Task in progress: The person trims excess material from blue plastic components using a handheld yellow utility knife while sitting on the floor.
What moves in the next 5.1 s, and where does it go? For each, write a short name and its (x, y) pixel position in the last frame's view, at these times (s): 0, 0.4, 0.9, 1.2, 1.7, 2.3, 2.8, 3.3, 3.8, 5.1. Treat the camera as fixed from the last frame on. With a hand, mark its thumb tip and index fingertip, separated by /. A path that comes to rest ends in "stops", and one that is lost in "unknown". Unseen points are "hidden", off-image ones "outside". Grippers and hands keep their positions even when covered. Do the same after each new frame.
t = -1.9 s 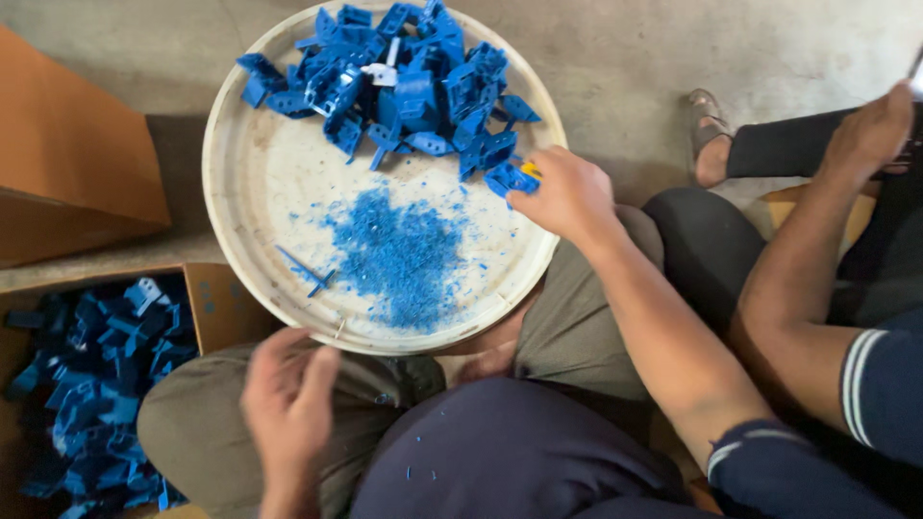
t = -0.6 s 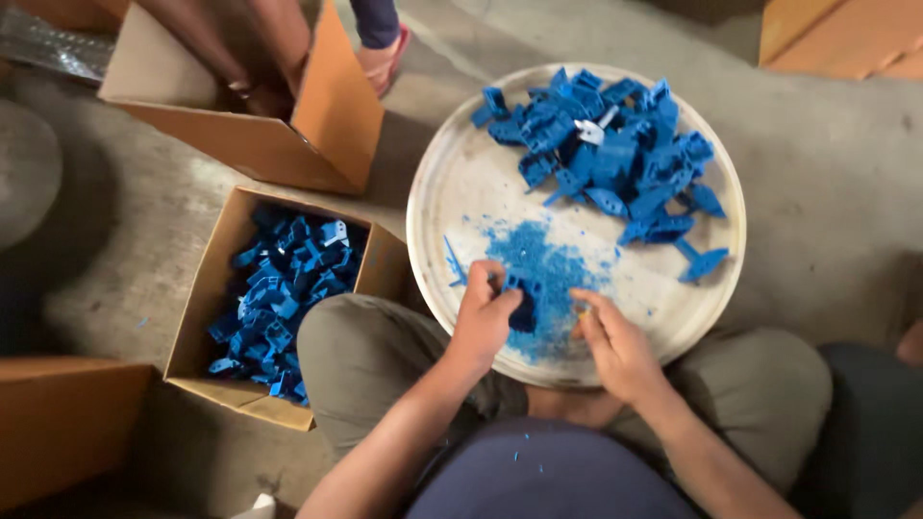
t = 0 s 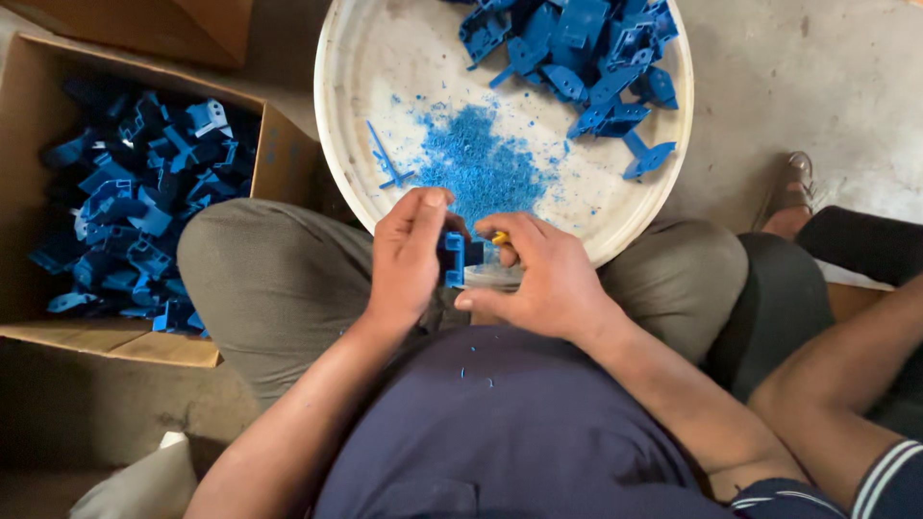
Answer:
yellow utility knife: (499, 238) (499, 252) (497, 259) (494, 270) (510, 269) (515, 240) (509, 245) (502, 250) (495, 265) (503, 242)
left hand: (440, 203)/(459, 207) (458, 212)/(459, 208) (462, 218)/(462, 212) (459, 213)/(459, 208) (461, 196)/(461, 197) (451, 207)/(463, 233) (455, 211)/(464, 235) (455, 210)/(458, 235) (423, 203)/(437, 240) (440, 211)/(448, 228)
right hand: (465, 305)/(482, 233) (461, 315)/(487, 247) (457, 315)/(496, 262) (456, 312)/(502, 277) (477, 288)/(506, 274) (473, 295)/(505, 246) (468, 296)/(504, 252) (464, 293)/(499, 255) (462, 281)/(497, 271) (464, 278)/(491, 241)

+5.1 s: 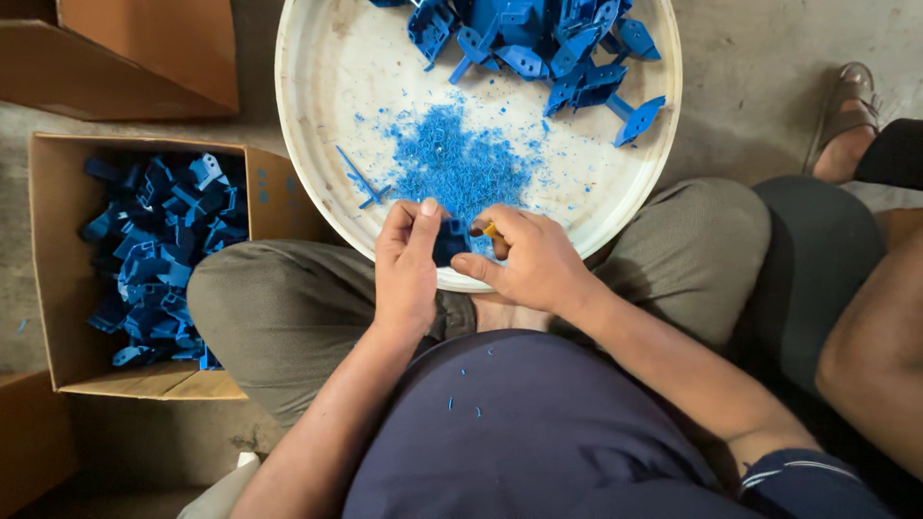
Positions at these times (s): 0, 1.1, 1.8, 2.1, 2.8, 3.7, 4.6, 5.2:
yellow utility knife: (490, 229) (484, 247) (477, 245) (476, 243) (476, 252) (474, 255) (490, 241) (486, 251)
blue plastic component: (451, 241) (452, 234) (456, 261) (456, 258) (456, 258) (456, 254) (443, 235) (445, 229)
left hand: (425, 208)/(435, 224) (441, 230)/(434, 224) (444, 211)/(449, 238) (445, 210)/(450, 238) (445, 207)/(447, 238) (442, 204)/(442, 235) (399, 207)/(411, 204) (401, 206)/(415, 203)
right hand: (455, 269)/(480, 230) (451, 259)/(498, 255) (446, 316)/(481, 250) (445, 317)/(479, 250) (446, 308)/(478, 258) (439, 305)/(475, 259) (454, 272)/(492, 252) (457, 261)/(500, 264)

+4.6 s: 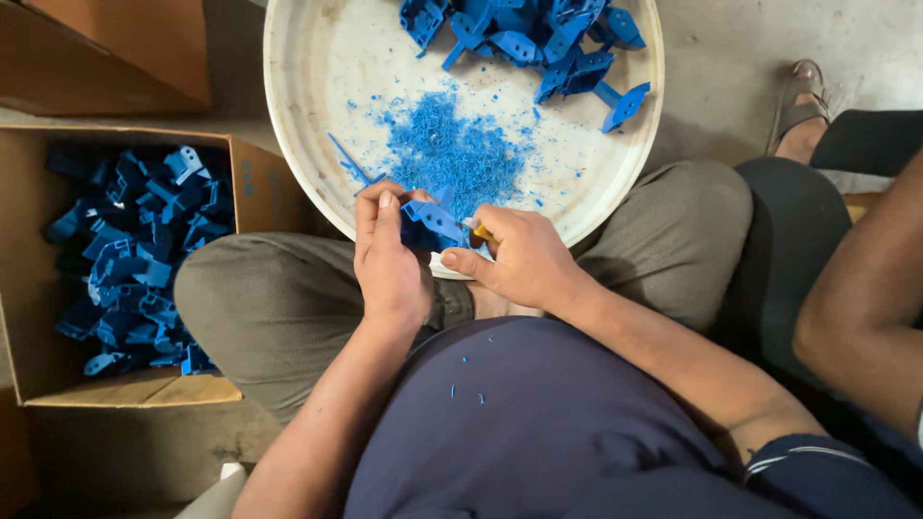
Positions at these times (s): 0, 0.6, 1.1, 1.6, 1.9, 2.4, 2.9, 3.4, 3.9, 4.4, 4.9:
yellow utility knife: (480, 232) (476, 242) (476, 231) (478, 235) (478, 233) (475, 235) (477, 238) (480, 260) (491, 239) (482, 229) (469, 245)
blue plastic component: (431, 226) (434, 220) (438, 232) (440, 232) (440, 231) (440, 227) (444, 233) (446, 234) (444, 228) (448, 248) (452, 262)
left hand: (385, 197)/(397, 193) (388, 196)/(402, 193) (427, 196)/(428, 203) (434, 198)/(430, 210) (438, 198)/(430, 210) (445, 195)/(433, 214) (448, 199)/(435, 213) (458, 204)/(442, 219) (441, 199)/(438, 190) (436, 201)/(443, 200) (447, 206)/(447, 210)
right hand: (444, 264)/(482, 243) (447, 253)/(489, 255) (440, 283)/(472, 233) (441, 283)/(486, 244) (442, 282)/(486, 240) (440, 278)/(475, 234) (443, 287)/(475, 236) (446, 291)/(489, 259) (458, 260)/(475, 237) (454, 274)/(466, 229) (436, 308)/(473, 251)

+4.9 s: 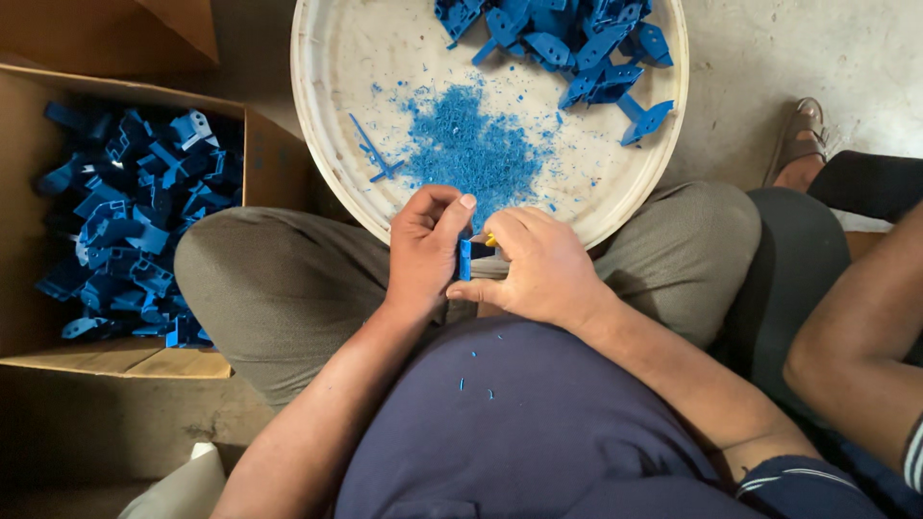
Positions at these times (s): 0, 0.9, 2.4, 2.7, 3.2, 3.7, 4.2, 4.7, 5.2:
yellow utility knife: (490, 241) (487, 246) (489, 264) (506, 237) (504, 222) (496, 230) (502, 250) (499, 254) (502, 231)
blue plastic component: (467, 257) (464, 250) (465, 244) (464, 240) (470, 244) (470, 244) (475, 239) (470, 233) (471, 214)
left hand: (468, 200)/(467, 204) (467, 197)/(459, 204) (460, 190)/(450, 198) (449, 188)/(449, 195) (449, 191)/(453, 224) (457, 191)/(459, 226) (461, 195)/(461, 231) (456, 194)/(457, 221) (464, 217)/(457, 219)
right hand: (453, 300)/(493, 247) (456, 289)/(491, 256) (450, 281)/(497, 264) (478, 247)/(502, 246) (465, 275)/(494, 223) (456, 290)/(498, 231) (467, 280)/(509, 260) (468, 270)/(508, 265) (469, 256)/(506, 241)

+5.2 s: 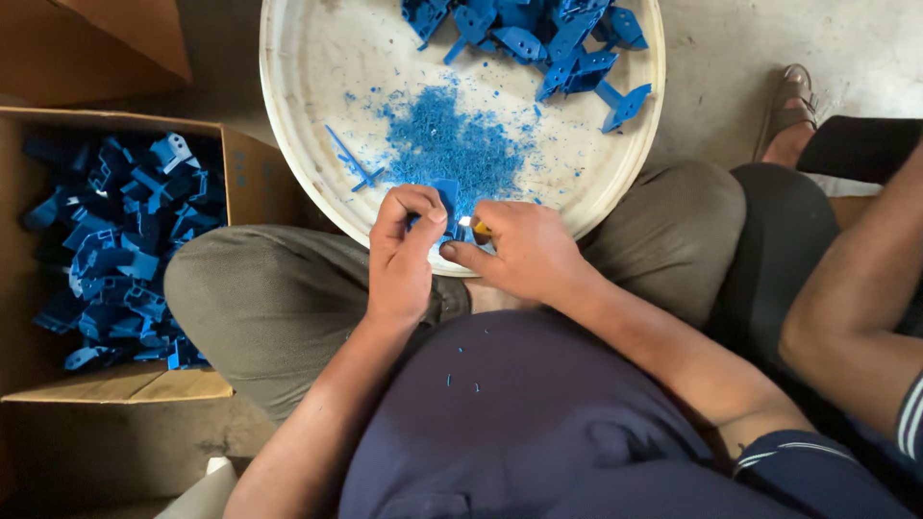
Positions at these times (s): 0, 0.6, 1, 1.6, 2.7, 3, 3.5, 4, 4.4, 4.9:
yellow utility knife: (480, 228) (482, 245) (478, 228) (464, 239) (470, 247) (469, 246) (470, 245) (474, 254) (474, 227) (473, 234)
blue plastic component: (446, 212) (442, 221) (442, 239) (443, 247) (446, 241) (443, 237) (444, 239) (443, 236) stops
left hand: (439, 216)/(431, 218) (438, 200)/(436, 215) (418, 191)/(438, 218) (428, 189)/(433, 227) (439, 190)/(440, 214) (435, 188)/(436, 213) (431, 185)/(432, 211) (421, 179)/(426, 205) (420, 185)/(430, 200) (428, 188)/(430, 202)
right hand: (447, 255)/(485, 238) (449, 258)/(488, 249) (441, 287)/(468, 232) (436, 301)/(469, 241) (438, 293)/(474, 252) (438, 285)/(474, 249) (436, 286)/(471, 249) (436, 279)/(484, 257) (439, 272)/(475, 232) (438, 273)/(479, 239)

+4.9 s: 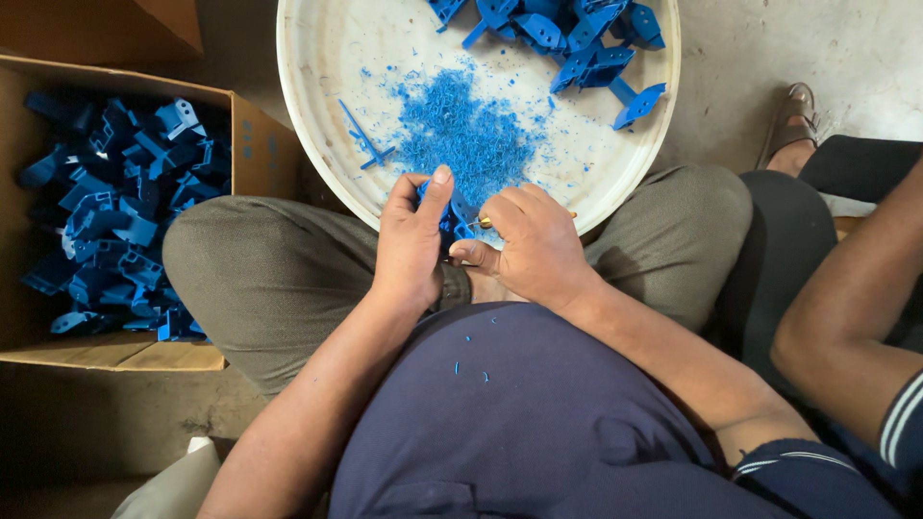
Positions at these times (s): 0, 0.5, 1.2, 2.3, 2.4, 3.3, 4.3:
yellow utility knife: (486, 221) (487, 243) (492, 219) (486, 205) (484, 215) (488, 212) (502, 225)
blue plastic component: (450, 219) (455, 213) (453, 203) (463, 230) (459, 229) (465, 237) (458, 216)
left hand: (441, 173)/(441, 188) (447, 175)/(441, 190) (432, 178)/(425, 178) (442, 177)/(449, 196) (440, 177)/(447, 196) (453, 186)/(457, 203) (419, 169)/(445, 184)
right hand: (450, 258)/(491, 227) (452, 259)/(499, 255) (459, 239)/(493, 231) (479, 202)/(495, 201) (478, 215)/(494, 213) (484, 208)/(505, 207) (469, 269)/(494, 225)

